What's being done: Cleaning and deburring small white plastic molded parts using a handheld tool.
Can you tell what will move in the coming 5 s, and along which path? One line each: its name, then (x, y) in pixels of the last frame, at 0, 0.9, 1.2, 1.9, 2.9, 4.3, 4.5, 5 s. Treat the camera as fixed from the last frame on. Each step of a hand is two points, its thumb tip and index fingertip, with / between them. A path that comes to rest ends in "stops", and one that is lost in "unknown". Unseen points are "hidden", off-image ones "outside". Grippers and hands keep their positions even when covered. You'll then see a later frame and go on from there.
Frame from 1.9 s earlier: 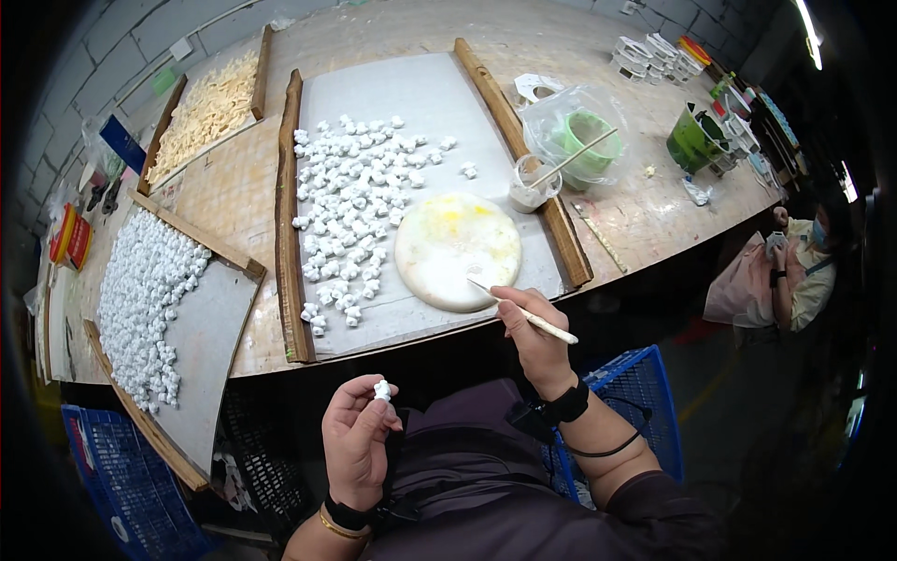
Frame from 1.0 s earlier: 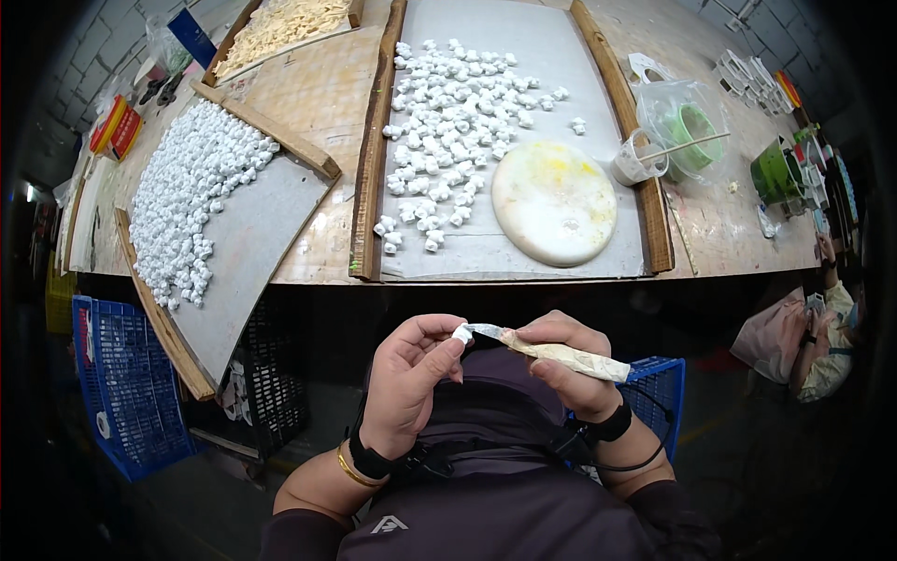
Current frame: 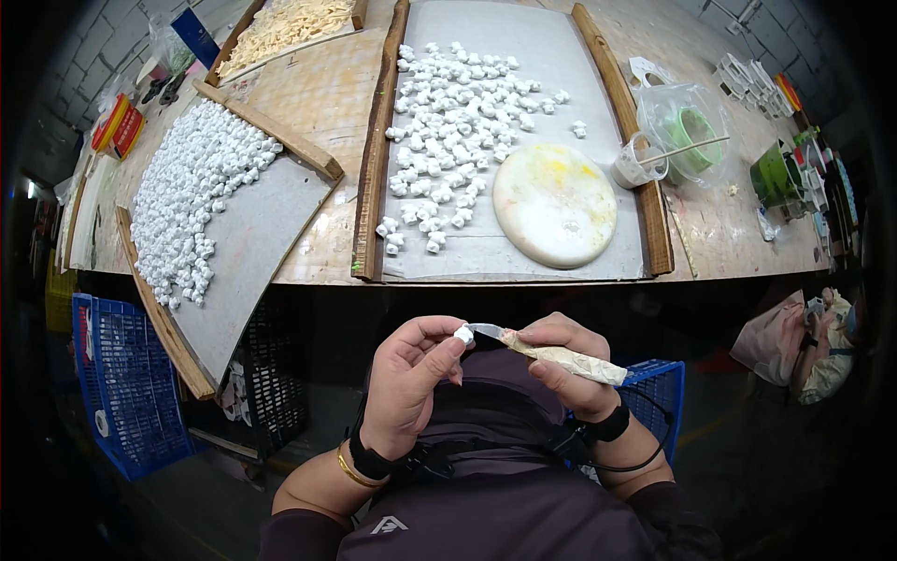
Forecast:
craft knife with tape-wrapped handle: (547, 353) (509, 358) (539, 365) (527, 384) (511, 357) (507, 54) (504, 54) (499, 41)
left hand: (456, 344)/(460, 324) (475, 365)/(466, 335) (460, 348)/(456, 323) (449, 342)/(460, 327) (473, 371)/(463, 340) (217, 271)/(209, 259) (219, 248)/(210, 236) (232, 211)/(224, 204)
right hand: (532, 371)/(523, 335) (497, 366)/(482, 348) (509, 381)/(513, 353) (503, 390)/(500, 375) (493, 371)/(478, 350) (507, 53)/(498, 49) (505, 54)/(501, 50) (497, 39)/(493, 33)

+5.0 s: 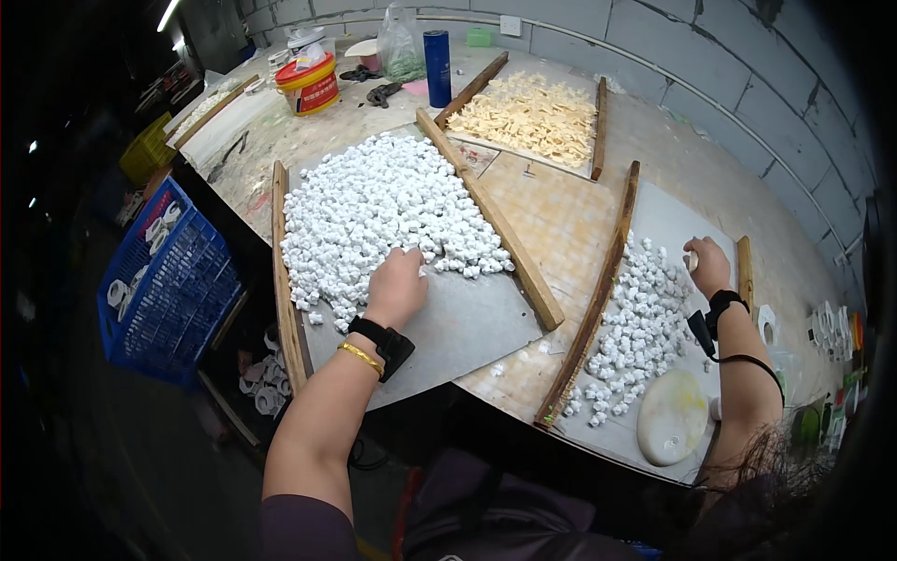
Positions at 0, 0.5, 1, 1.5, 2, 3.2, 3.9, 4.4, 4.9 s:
craft knife with tape-wrapped handle: (691, 261) (704, 412) (688, 481) (682, 476) (656, 507) (639, 516) (639, 516) (643, 515) (622, 501)
small white molded part: hidden (512, 384) (580, 468) (579, 466) (598, 474) (598, 480) (600, 482) (597, 480) (599, 490)
left hand: (425, 277)/(419, 264) (506, 395)/(516, 366) (576, 470)/(587, 458) (576, 470)/(583, 458) (594, 477)/(599, 466) (594, 482)/(599, 471) (595, 486)/(600, 474) (594, 492)/(598, 470) (596, 500)/(600, 480)
right hand: (690, 259)/(691, 252) (661, 409)/(663, 382) (686, 471)/(681, 459) (681, 466)/(674, 457) (654, 513)/(646, 491) (625, 526)/(631, 502) (625, 528)/(634, 503) (628, 525)/(639, 505) (608, 507)/(616, 493)

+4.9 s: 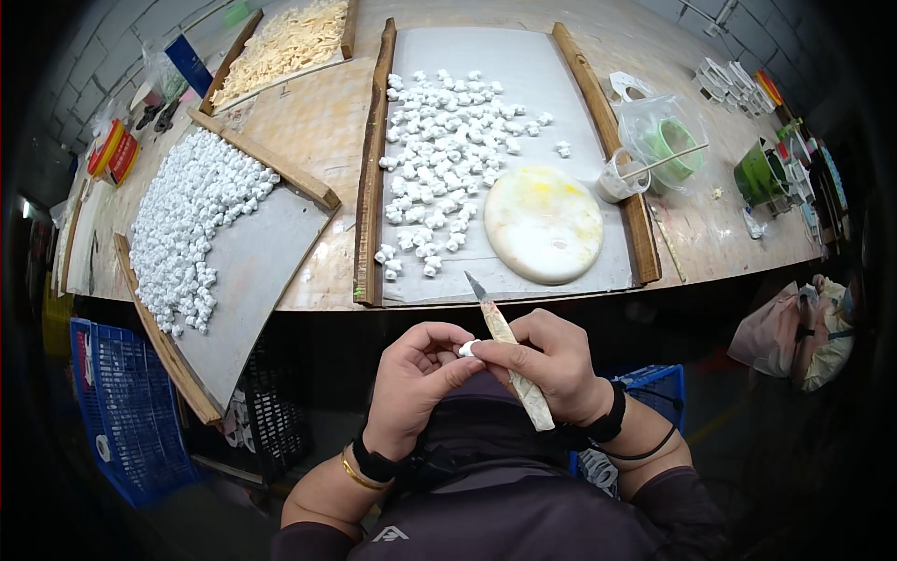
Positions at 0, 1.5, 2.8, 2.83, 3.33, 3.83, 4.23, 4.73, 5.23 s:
craft knife with tape-wrapped handle: (509, 351) (539, 295) (505, 57) (488, 60) (460, 366) (494, 378) (486, 373) (513, 402) (587, 420)
small white molded part: (469, 349) (496, 290) hidden hidden hidden hidden hidden hidden hidden
small white molded part: hidden hidden (215, 266) (214, 271) (394, 359) (453, 376) (459, 372) (484, 402) (405, 398)
left hand: (477, 362)/(470, 336) (359, 321)/(365, 312) (222, 278)/(209, 261) (223, 280)/(209, 263) (411, 373)/(392, 338) (468, 391)/(456, 354) (473, 384)/(474, 358) (481, 410)/(492, 384) (402, 405)/(406, 383)
right hand: (500, 365)/(484, 345) (522, 304)/(506, 290) (479, 66)/(475, 53) (462, 75)/(456, 59) (445, 375)/(425, 357) (479, 393)/(467, 381) (477, 392)/(460, 374) (487, 418)/(491, 404) (548, 438)/(565, 401)

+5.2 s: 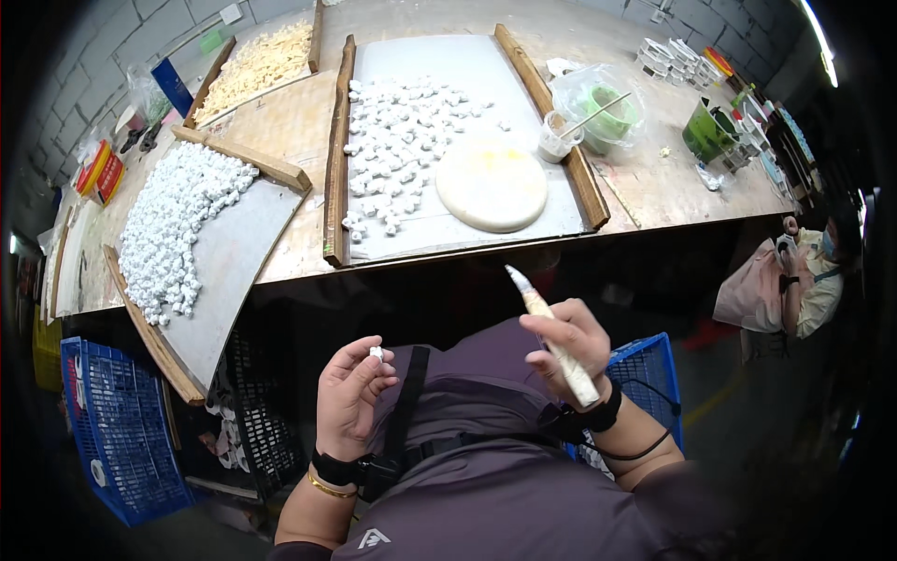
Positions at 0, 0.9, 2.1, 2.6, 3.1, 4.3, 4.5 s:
craft knife with tape-wrapped handle: (552, 337) (549, 343) (569, 248) (551, 235) (549, 230) (505, 294) (503, 297)
small white molded part: (377, 353) (357, 350) (401, 314) (412, 311) (413, 311) (427, 284) (426, 284)
left hand: (374, 358)/(377, 339) (353, 355)/(356, 335) (393, 320)/(401, 298) (408, 316)/(410, 299) (410, 315)/(412, 300) (416, 289)/(419, 277) (414, 285)/(418, 277)
right hand: (517, 361)/(526, 320) (515, 372)/(529, 324) (546, 240)/(542, 227) (525, 227)/(527, 217) (528, 222)/(525, 214) (488, 318)/(480, 290) (485, 319)/(475, 291)

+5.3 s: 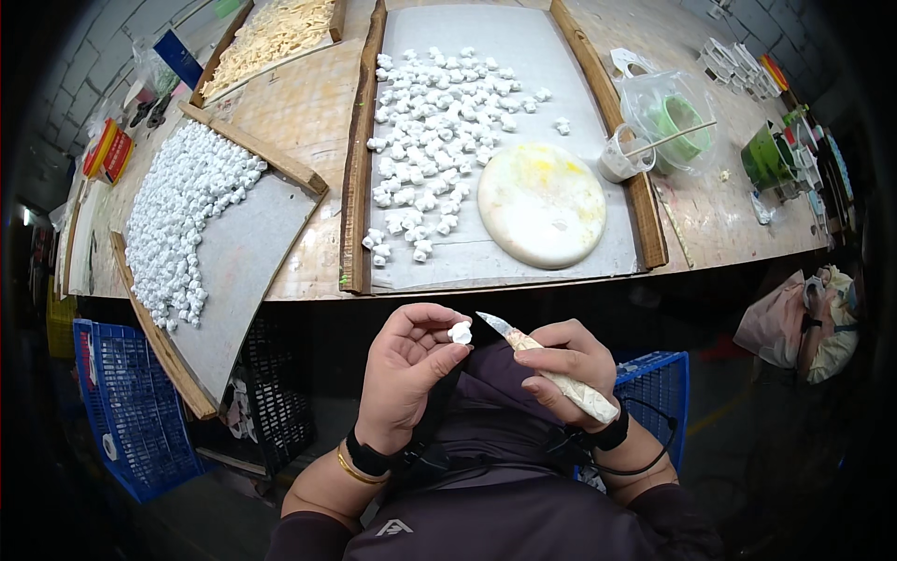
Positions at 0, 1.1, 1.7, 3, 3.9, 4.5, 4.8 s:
craft knife with tape-wrapped handle: (547, 366) (536, 373) (539, 373) (521, 355) (551, 257) (519, 65) (555, 82)
small white molded part: (460, 332) (460, 332) (460, 331) (482, 350) (497, 247) hidden hidden
left hand: (459, 345)/(448, 312) (450, 339)/(449, 319) (454, 341)/(450, 316) (493, 363)/(468, 309) (356, 314)/(353, 293) (213, 277)/(205, 264) (210, 275)/(203, 261)
right hand: (520, 386)/(521, 356) (511, 388)/(513, 357) (512, 385)/(516, 356) (503, 360)/(494, 342) (521, 258)/(519, 235) (529, 70)/(517, 62) (562, 78)/(551, 74)

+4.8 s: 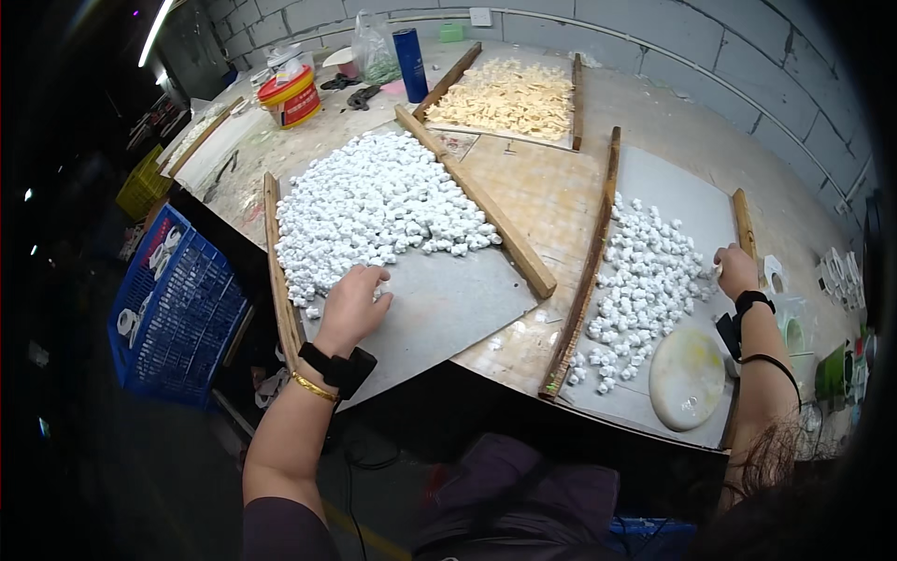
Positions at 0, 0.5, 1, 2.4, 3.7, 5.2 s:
craft knife with tape-wrapped handle: (718, 269) (725, 242) (657, 444) (698, 467) (674, 483) (652, 498)
small white molded part: hidden (374, 310) (429, 347) (575, 443) (603, 451) (608, 458)
left hand: (383, 296)/(382, 280) (370, 316)/(369, 301) (421, 354)/(430, 338) (571, 450)/(582, 426) (595, 457)/(604, 437) (602, 461)/(609, 447)
right hand: (724, 268)/(718, 262) (718, 240)/(718, 228) (644, 436)/(644, 425) (685, 455)/(699, 439) (668, 486)/(666, 464) (633, 506)/(645, 482)

